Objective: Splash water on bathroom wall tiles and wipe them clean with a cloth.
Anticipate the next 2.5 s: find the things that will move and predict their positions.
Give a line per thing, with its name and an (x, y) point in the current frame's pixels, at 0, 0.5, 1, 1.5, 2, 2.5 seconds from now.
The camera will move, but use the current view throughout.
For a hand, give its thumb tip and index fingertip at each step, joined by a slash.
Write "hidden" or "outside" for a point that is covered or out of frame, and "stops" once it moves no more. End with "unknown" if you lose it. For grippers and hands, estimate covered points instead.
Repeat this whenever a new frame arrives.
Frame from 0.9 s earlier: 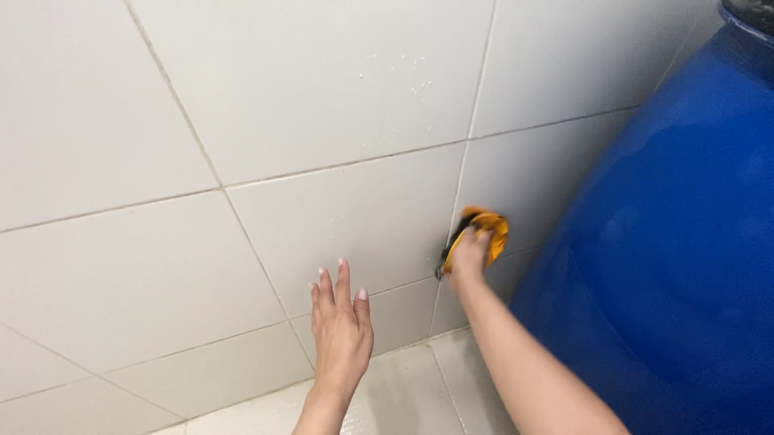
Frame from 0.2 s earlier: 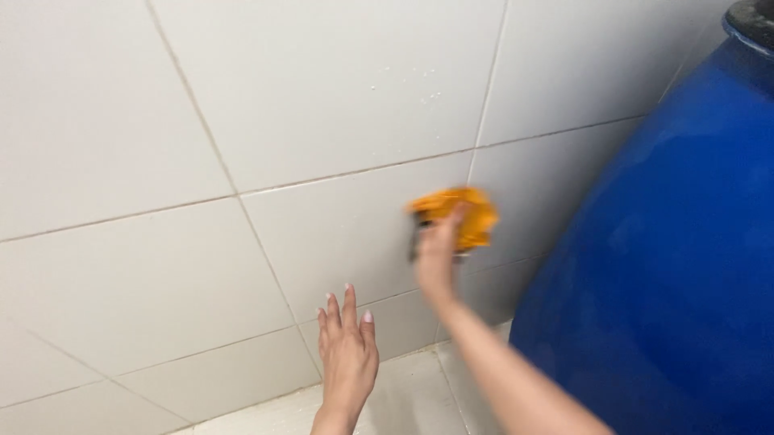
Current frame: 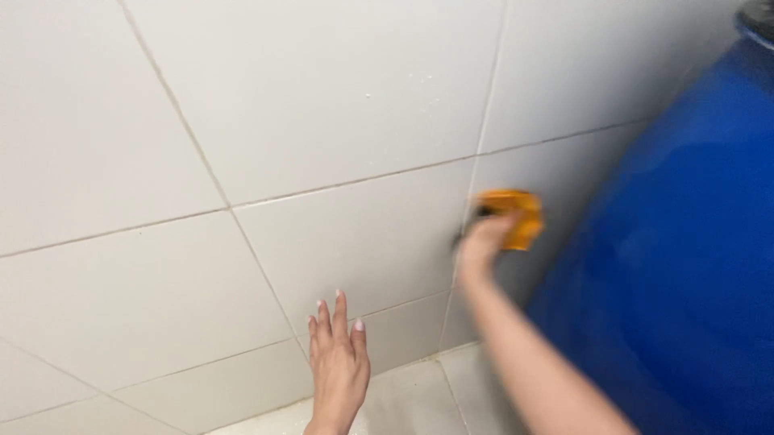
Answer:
orange and black cloth: (504, 220) (407, 276) (455, 276) (226, 365) (346, 352) (303, 327)
left hand: (358, 322)/(337, 293) (318, 350)/(294, 329) (262, 403)/(233, 387) outside outside outside
right hand: (532, 225)/(522, 223) (396, 254)/(388, 250) (450, 256)/(434, 262) (221, 358)/(228, 356) (371, 362)/(358, 356) (330, 349)/(330, 336)

